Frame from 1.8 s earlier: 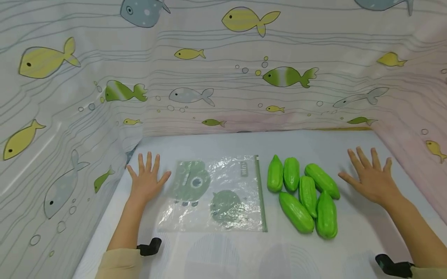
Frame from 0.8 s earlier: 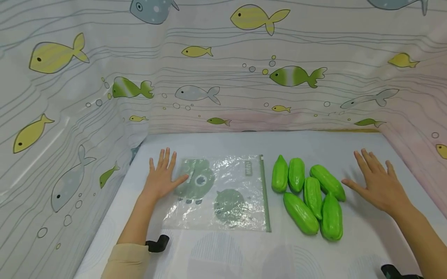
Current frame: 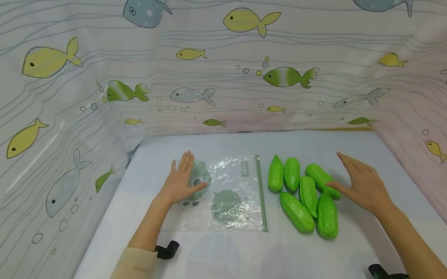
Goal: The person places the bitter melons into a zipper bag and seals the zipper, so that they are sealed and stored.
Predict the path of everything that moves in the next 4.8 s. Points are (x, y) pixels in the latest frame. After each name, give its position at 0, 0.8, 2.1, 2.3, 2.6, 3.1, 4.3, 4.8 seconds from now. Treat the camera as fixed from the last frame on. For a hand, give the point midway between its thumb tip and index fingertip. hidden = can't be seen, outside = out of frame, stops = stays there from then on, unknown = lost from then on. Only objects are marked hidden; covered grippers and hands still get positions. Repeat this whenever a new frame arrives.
left hand: (195, 169) (217, 173) (244, 182) (247, 185) (249, 189) (254, 190) unknown
right hand: (331, 169) (320, 173) (294, 187) (290, 190) (283, 195) (280, 199) (259, 206) (258, 205)

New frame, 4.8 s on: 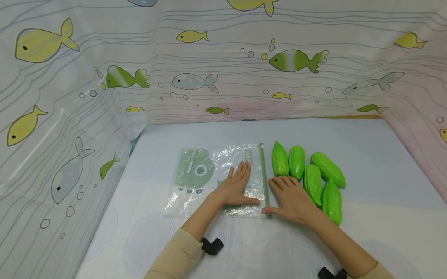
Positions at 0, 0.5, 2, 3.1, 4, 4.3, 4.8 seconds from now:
right hand: (261, 195) (260, 197) (252, 199) (255, 199) (257, 194) (262, 192) (257, 198)

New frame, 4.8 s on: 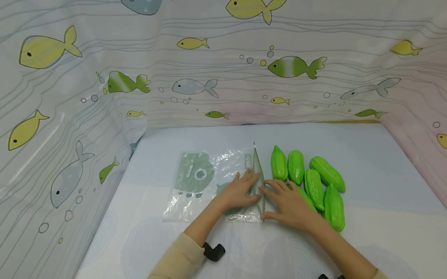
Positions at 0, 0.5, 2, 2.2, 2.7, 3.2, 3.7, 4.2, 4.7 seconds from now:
right hand: (257, 202) (260, 201) (279, 192) (283, 193) (290, 193) (295, 200) (299, 203) (299, 204) (289, 201)

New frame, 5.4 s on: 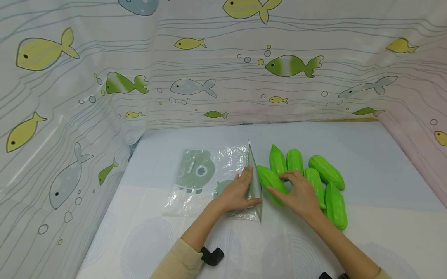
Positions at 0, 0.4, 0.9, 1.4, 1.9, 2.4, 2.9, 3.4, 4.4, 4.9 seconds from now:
green bitter melon: (273, 185) (268, 184) (266, 188) (267, 187) (260, 188) (258, 187) (253, 186) (250, 185) (250, 182) (255, 183)
right hand: (271, 185) (264, 182) (260, 183) (262, 178) (260, 185) (257, 187) (254, 187) (251, 185) (260, 215) (270, 216)

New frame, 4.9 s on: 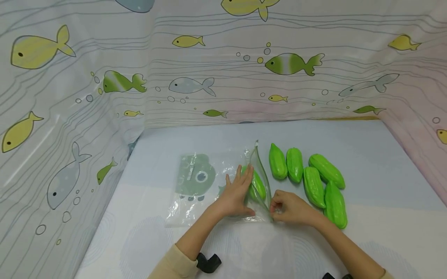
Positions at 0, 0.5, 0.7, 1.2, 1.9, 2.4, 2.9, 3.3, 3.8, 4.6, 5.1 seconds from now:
green bitter melon: (254, 184) (256, 184) (256, 184) (251, 183) (245, 184) stops
left hand: (250, 190) (256, 191) (257, 190) (259, 187) (263, 187) (260, 188) (260, 188) (263, 190) (260, 192) stops
right hand: (270, 216) (267, 214) (264, 200) (259, 190) (253, 193) (257, 184) (257, 188) (258, 189) (256, 189) (253, 196) (261, 198)

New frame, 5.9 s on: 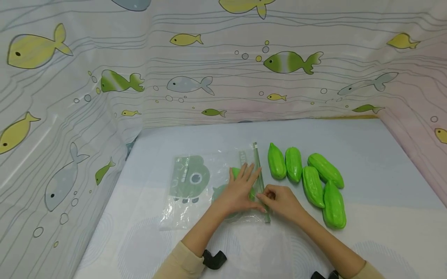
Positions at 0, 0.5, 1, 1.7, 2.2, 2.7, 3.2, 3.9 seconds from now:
left hand: (260, 189) (256, 188) (254, 184) (254, 181) (258, 185) (258, 185) (254, 183) (253, 183)
right hand: (257, 200) (257, 192) (258, 196) (254, 197) (254, 201) (258, 204) (256, 205) (267, 191)

